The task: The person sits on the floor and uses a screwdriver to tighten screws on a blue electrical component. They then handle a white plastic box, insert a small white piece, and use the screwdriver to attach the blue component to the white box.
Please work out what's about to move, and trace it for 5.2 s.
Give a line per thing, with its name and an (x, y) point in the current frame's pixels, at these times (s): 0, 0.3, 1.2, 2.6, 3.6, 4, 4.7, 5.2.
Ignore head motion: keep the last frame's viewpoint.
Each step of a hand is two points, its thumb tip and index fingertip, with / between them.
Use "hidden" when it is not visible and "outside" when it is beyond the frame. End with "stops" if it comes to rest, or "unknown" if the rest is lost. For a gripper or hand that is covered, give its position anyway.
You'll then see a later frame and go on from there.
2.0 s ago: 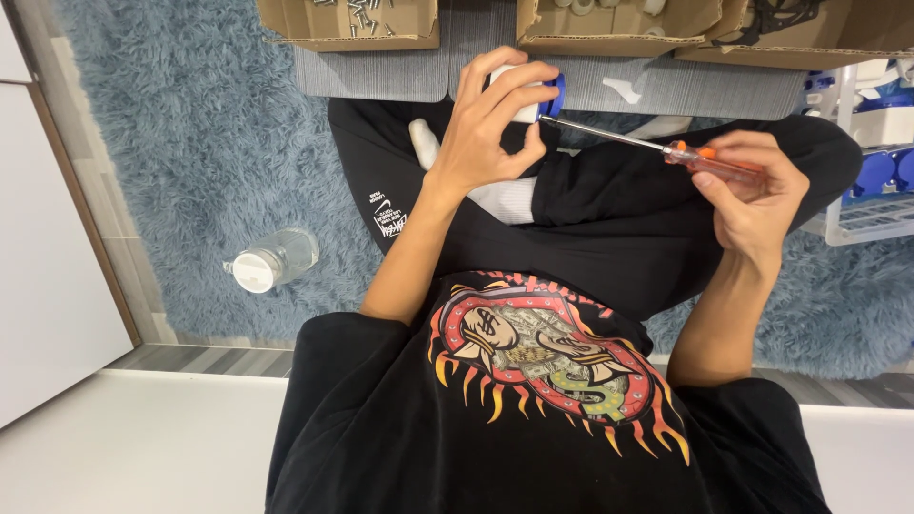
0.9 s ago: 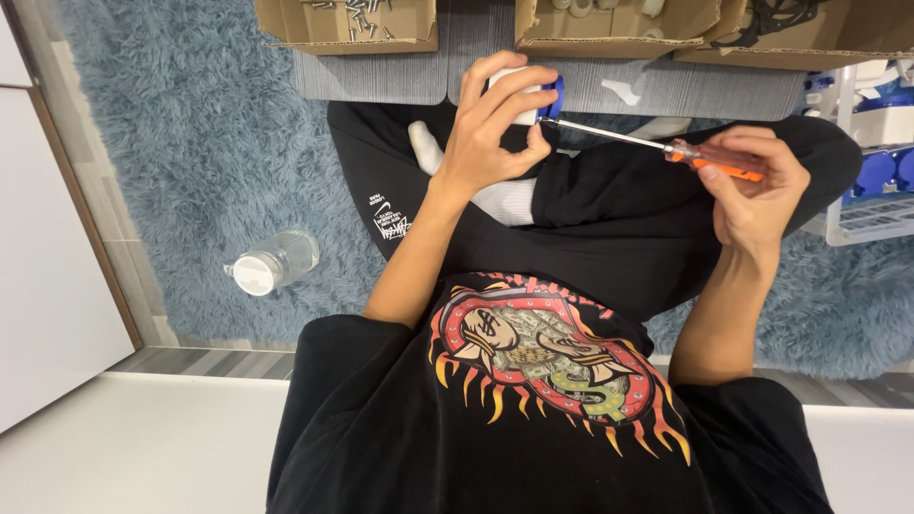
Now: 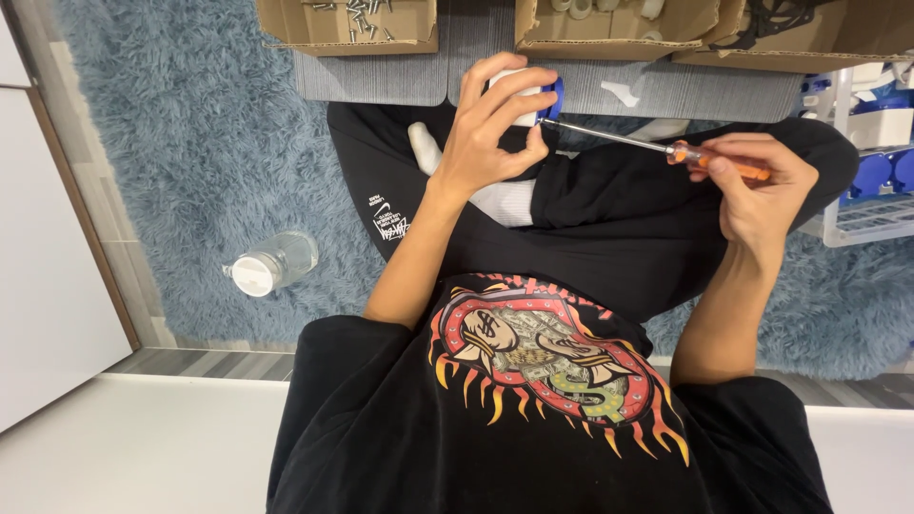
orange-handled screwdriver: (671, 150) (671, 151) (672, 146) (676, 146) (700, 160) (708, 148) (699, 148) (681, 155)
left hand: (535, 118)/(552, 102) (536, 116)/(552, 102) (539, 115)/(552, 101) (540, 114)/(553, 99) (496, 96)/(501, 94) (376, 27)/(364, 37) (546, 119)/(515, 66) (536, 113)/(518, 101)
right hand: (711, 155)/(718, 150) (718, 145)/(706, 146) (705, 165)/(721, 147) (714, 152)/(717, 141) (735, 189)/(758, 164) (757, 181)/(773, 159) (782, 167)/(780, 161) (763, 168)/(760, 159)

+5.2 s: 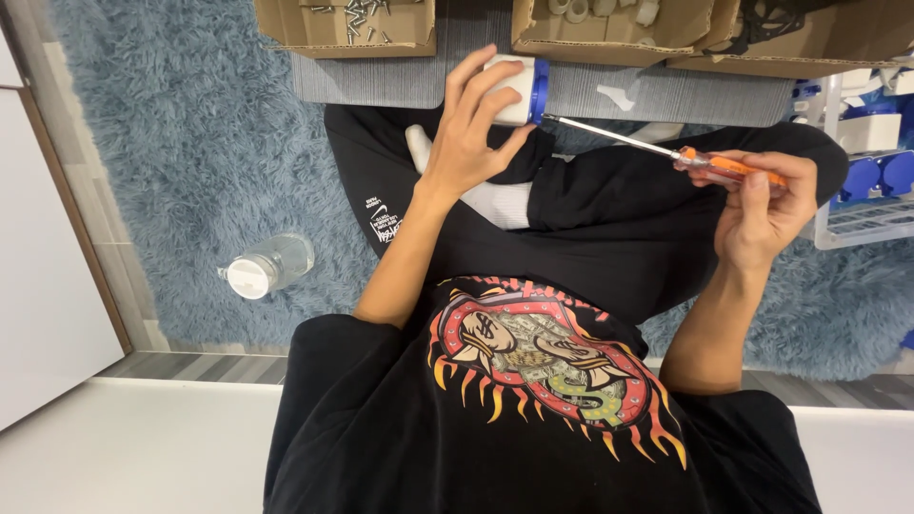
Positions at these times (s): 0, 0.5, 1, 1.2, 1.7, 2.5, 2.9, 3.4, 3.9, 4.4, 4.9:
orange-handled screwdriver: (677, 156) (665, 152) (660, 151) (660, 151) (654, 156) (663, 149) (658, 151) (664, 147) (682, 158) (679, 174) (544, 212)
left hand: (534, 114)/(516, 102) (535, 119)/(539, 108) (533, 122)/(545, 107) (532, 121)/(545, 108) (531, 120)/(543, 108) (528, 122)/(540, 112) (528, 120)/(539, 114) (530, 119)/(542, 112) (545, 116)/(544, 107) (510, 120)/(513, 117) (362, 23)/(356, 20)
right hand: (757, 169)/(754, 160) (743, 163)/(741, 155) (726, 157)/(723, 151) (706, 169)/(721, 158) (701, 152)/(703, 150) (689, 167)/(715, 148) (707, 143)/(703, 142) (698, 168)/(716, 157) (716, 179)/(727, 166) (703, 191)/(714, 175) (568, 219)/(568, 203)

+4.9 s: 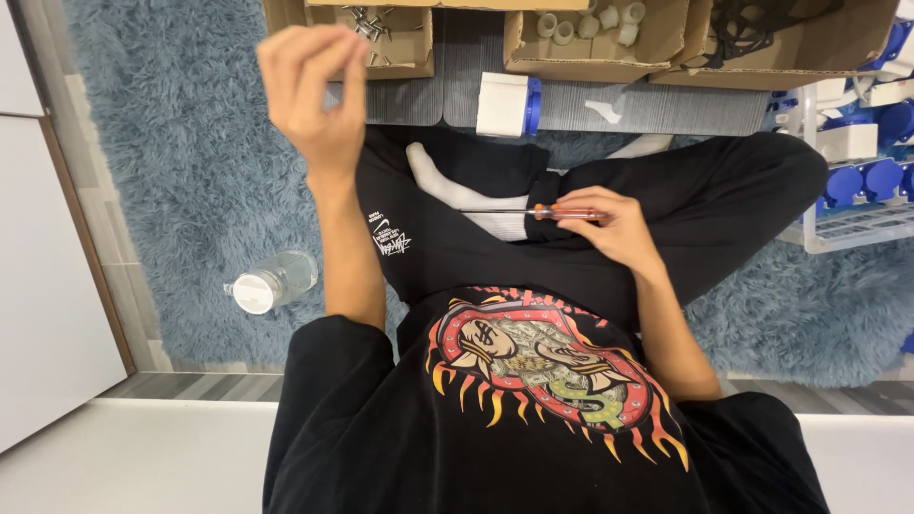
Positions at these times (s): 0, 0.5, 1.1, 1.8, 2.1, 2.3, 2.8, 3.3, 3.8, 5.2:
orange-handled screwdriver: (534, 211) (527, 213) (584, 191) (584, 191) (584, 191) (584, 191) (584, 191) (584, 191) (574, 206) (600, 196)
blue socket with black terminal block: (533, 107) (533, 107) (532, 107) (558, 162) (546, 183) (554, 189) (527, 170) (534, 190) (511, 195) (507, 182)
black rubber gasket: hidden hidden hidden (506, 160) (549, 198) (562, 208) (656, 192) (818, 110) hidden hidden
left hand: (360, 38)/(355, 35) (416, 67)/(414, 76) (512, 127)/(505, 84) (522, 169)/(518, 136) (521, 182)/(549, 161) (535, 194)/(553, 171) (500, 180)/(516, 150) (521, 220)/(528, 169) (527, 228)/(520, 168) (535, 195)/(519, 157)
right hand: (560, 223)/(559, 207) (549, 221)/(547, 213) (517, 139)/(536, 96) (537, 197)/(572, 130) (532, 223)/(556, 169) (565, 194)/(565, 181) (651, 193)/(646, 195) (803, 86)/(821, 68) (506, 229)/(512, 222) (585, 197)/(575, 195)

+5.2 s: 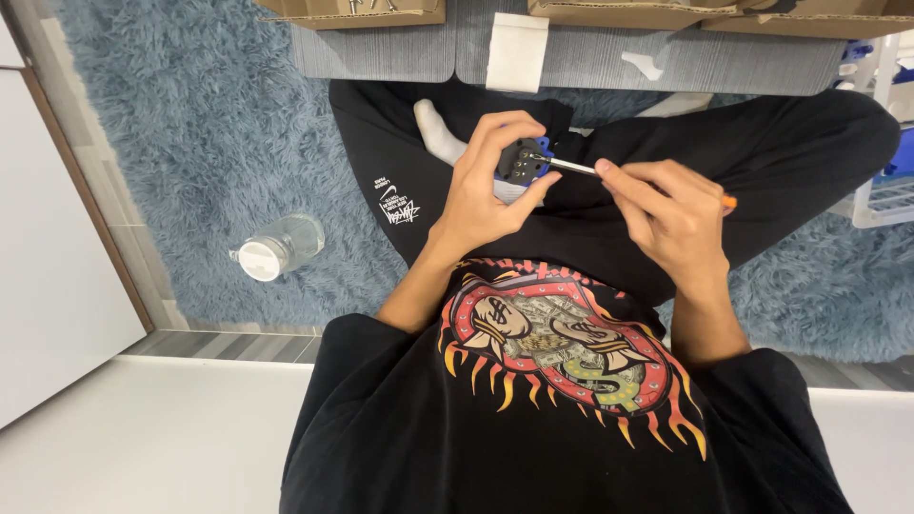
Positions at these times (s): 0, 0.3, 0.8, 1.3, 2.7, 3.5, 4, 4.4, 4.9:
orange-handled screwdriver: (636, 181) (641, 186) (638, 188) (634, 198) (582, 217) (576, 248) (581, 257) (560, 245) (511, 243)
blue socket with black terminal block: (527, 161) (526, 164) (527, 166) (531, 170) (532, 185) (494, 201) (489, 204) (499, 197) (431, 147)
left hand: (557, 171)/(541, 129) (559, 173)/(545, 137) (551, 165)/(545, 141) (559, 169)/(548, 141) (550, 186)/(559, 167) (519, 204)/(513, 182) (518, 208)/(509, 182) (519, 200)/(515, 177) (473, 165)/(437, 112)
right hand: (612, 174)/(601, 170) (616, 170)/(600, 169) (606, 177)/(600, 172) (607, 187)/(600, 181) (575, 223)/(559, 212) (557, 230)/(550, 217) (562, 228)/(557, 218) (556, 230)/(543, 222) (518, 240)/(520, 238)

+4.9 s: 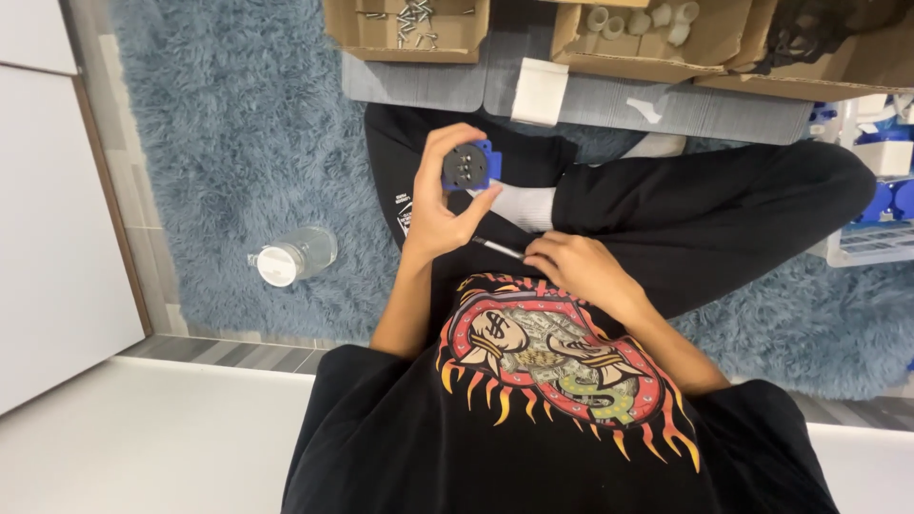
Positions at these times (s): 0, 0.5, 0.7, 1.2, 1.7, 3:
orange-handled screwdriver: (526, 258) (627, 214) stops
blue socket with black terminal block: (470, 166) (636, 164) (675, 155) (670, 170) (621, 183) (651, 145)
left hand: (503, 183)/(478, 137) (634, 144)/(652, 140) (667, 133)/(688, 133) (643, 150)/(672, 168) (600, 167)/(625, 154) (677, 167)/(671, 104)
right hand: (530, 258)/(531, 257) (612, 189)/(657, 123) (646, 176)/(690, 123) (720, 160)/(683, 144) (607, 213)/(640, 143) (685, 161)/(685, 106)

